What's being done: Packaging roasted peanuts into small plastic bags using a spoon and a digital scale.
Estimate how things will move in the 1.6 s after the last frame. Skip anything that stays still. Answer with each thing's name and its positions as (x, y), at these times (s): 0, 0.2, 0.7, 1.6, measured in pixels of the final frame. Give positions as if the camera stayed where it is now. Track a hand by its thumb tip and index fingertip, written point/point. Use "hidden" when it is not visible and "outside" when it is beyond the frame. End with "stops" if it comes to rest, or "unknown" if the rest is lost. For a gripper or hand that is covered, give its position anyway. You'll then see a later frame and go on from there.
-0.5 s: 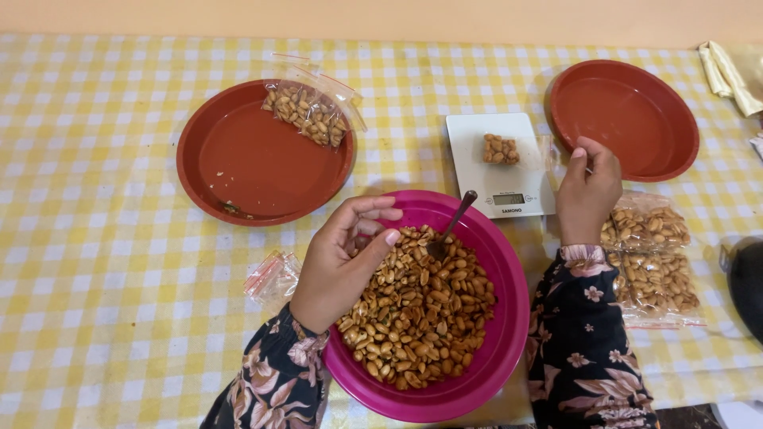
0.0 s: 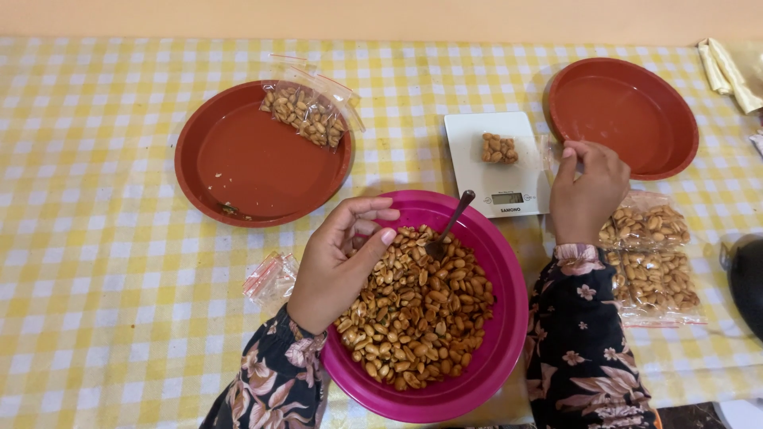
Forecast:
small clear zip bag with a few peanuts: (509, 149) (509, 149) (532, 151) (405, 236)
left hand: (390, 232)/(389, 199) (391, 231)/(393, 204) (391, 231)/(393, 205) (410, 253)/(410, 229)
right hand: (567, 152)/(569, 147) (557, 151)/(558, 153) (554, 138)/(558, 146) (427, 237)/(422, 230)

